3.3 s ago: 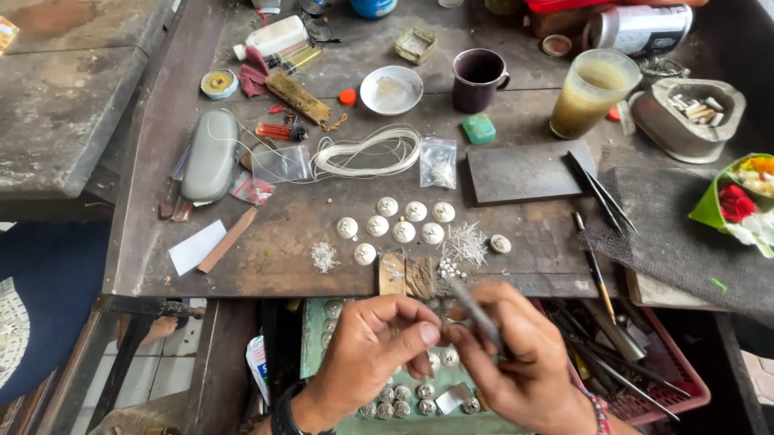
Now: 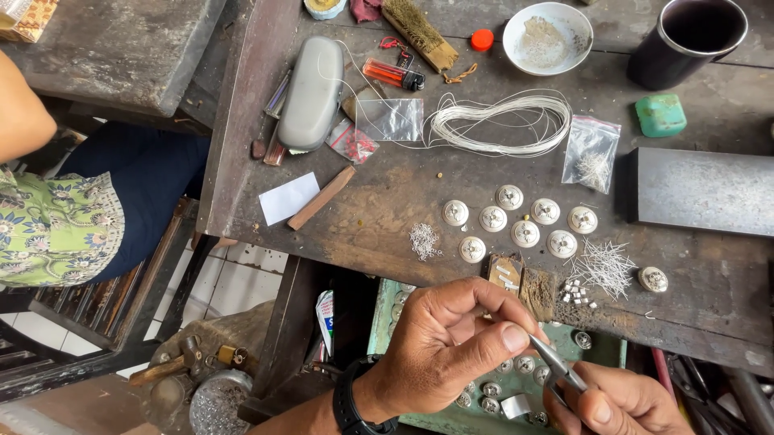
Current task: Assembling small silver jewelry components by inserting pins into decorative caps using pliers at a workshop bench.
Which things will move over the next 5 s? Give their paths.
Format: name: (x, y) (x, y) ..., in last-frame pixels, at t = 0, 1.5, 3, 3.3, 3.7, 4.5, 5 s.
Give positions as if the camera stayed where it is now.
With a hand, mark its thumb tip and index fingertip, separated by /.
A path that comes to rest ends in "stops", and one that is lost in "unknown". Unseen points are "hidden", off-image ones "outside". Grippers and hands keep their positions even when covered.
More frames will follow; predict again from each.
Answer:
steel needle-nose pliers: (564, 375) (563, 371) (588, 386) (594, 390) (592, 385) (564, 371) (562, 368)
small silver wire pin: (531, 336) (528, 331) (527, 348) (528, 352) (531, 345) (528, 329) (527, 326)
left hand: (518, 333)/(524, 329) (520, 333)/(529, 328) (520, 344)/(533, 342) (512, 341)/(543, 349) (518, 347)/(537, 340) (521, 337)/(531, 328) (519, 333)/(527, 326)
right hand: (584, 399)/outside (575, 398)/(591, 425) (595, 408)/(594, 418) (603, 415)/(615, 432) (593, 407)/(601, 421) (566, 391)/(578, 420) (559, 383)/(570, 420)

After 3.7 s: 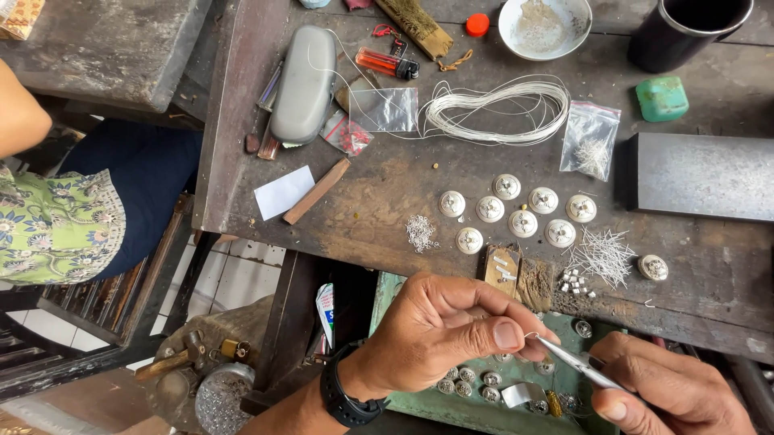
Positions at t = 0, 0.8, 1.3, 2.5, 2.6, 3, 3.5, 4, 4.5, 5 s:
steel needle-nose pliers: (593, 373) (564, 360) (562, 357) (558, 361) (559, 360) (560, 359) (552, 349) (542, 353) (541, 356) (549, 360)
small silver wire pin: (531, 335) (527, 319) (526, 316) (524, 321) (525, 320) (523, 316) (516, 306) (507, 310) stops
left hand: (516, 337)/(536, 329) (520, 327)/(529, 318) (517, 323)/(525, 315) (515, 319)/(530, 322) (515, 319)/(530, 321) (507, 312)/(526, 314) (500, 293)/(513, 303) (499, 292)/(517, 308) stops
right hand: (594, 395)/(602, 409) (566, 380)/(578, 408) (559, 372)/(570, 408) (553, 364)/(565, 415) (556, 366)/(568, 421) (557, 379)/(569, 405) (562, 377)/(538, 399) (561, 380)/(523, 409) (560, 379)/(525, 411) (569, 384)/(555, 421)

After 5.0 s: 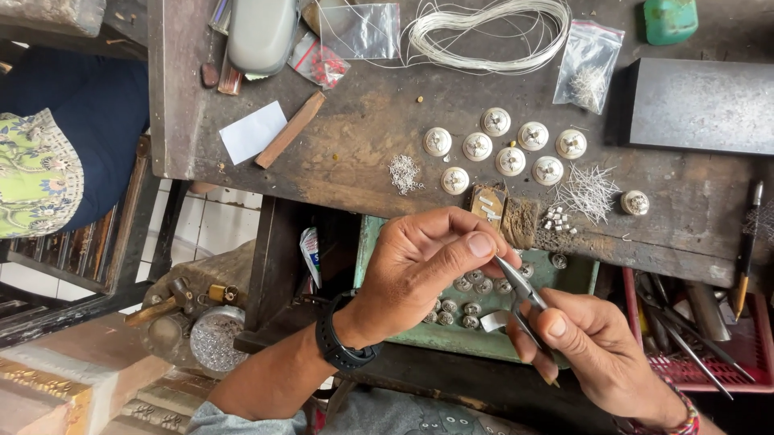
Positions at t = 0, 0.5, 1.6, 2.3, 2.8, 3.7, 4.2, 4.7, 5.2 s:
left hand: (488, 242)/(503, 255) (500, 256)/(511, 250) (497, 248)/(501, 246) (485, 249)/(498, 260) (485, 254)/(497, 259) (488, 247)/(498, 257) (487, 245)/(496, 257) stops
right hand: (549, 320)/(532, 351) (573, 323)/(585, 360) (544, 324)/(528, 364) (541, 327)/(511, 363) (542, 327)/(536, 364) (523, 322)/(517, 324) (523, 318)/(513, 321) (521, 315)/(523, 322) (522, 315)/(532, 328)

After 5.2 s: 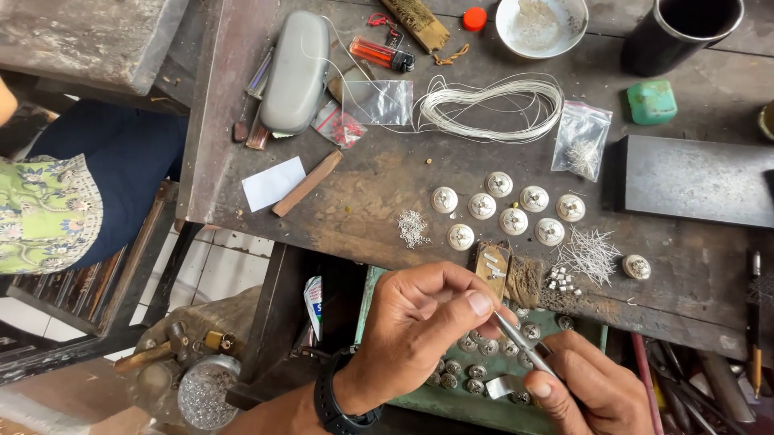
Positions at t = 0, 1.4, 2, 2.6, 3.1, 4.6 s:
steel needle-nose pliers: (528, 352) (540, 345) (538, 349) (547, 360) (548, 362) (535, 340)
small silver wire pin: (495, 312) (505, 305) (504, 311) (512, 319) (512, 321) hidden
left hand: (488, 299)/(497, 311) (497, 309)/(501, 313) (497, 310)/(499, 314) (509, 322)/(518, 313) (510, 323)/(516, 314) (407, 214)/(414, 204)
right hand: (529, 377)/(539, 393) (540, 374)/(535, 387) (538, 376)/(533, 382) (551, 391)/(546, 402) (550, 393)/(545, 402) (538, 347)/(523, 372)

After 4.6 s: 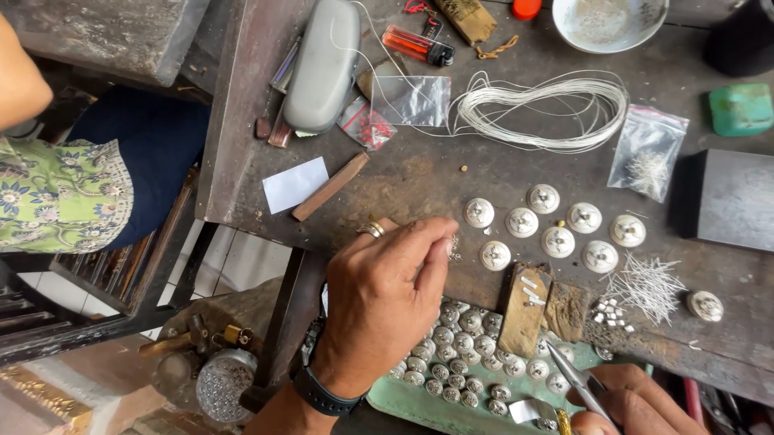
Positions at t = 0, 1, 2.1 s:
steel needle-nose pliers: (582, 387) outside (728, 401)
left hand: (444, 238)/(453, 227) (593, 352)/(584, 342) (603, 365)/(599, 354)
right hand: (586, 398)/(564, 421) outside outside

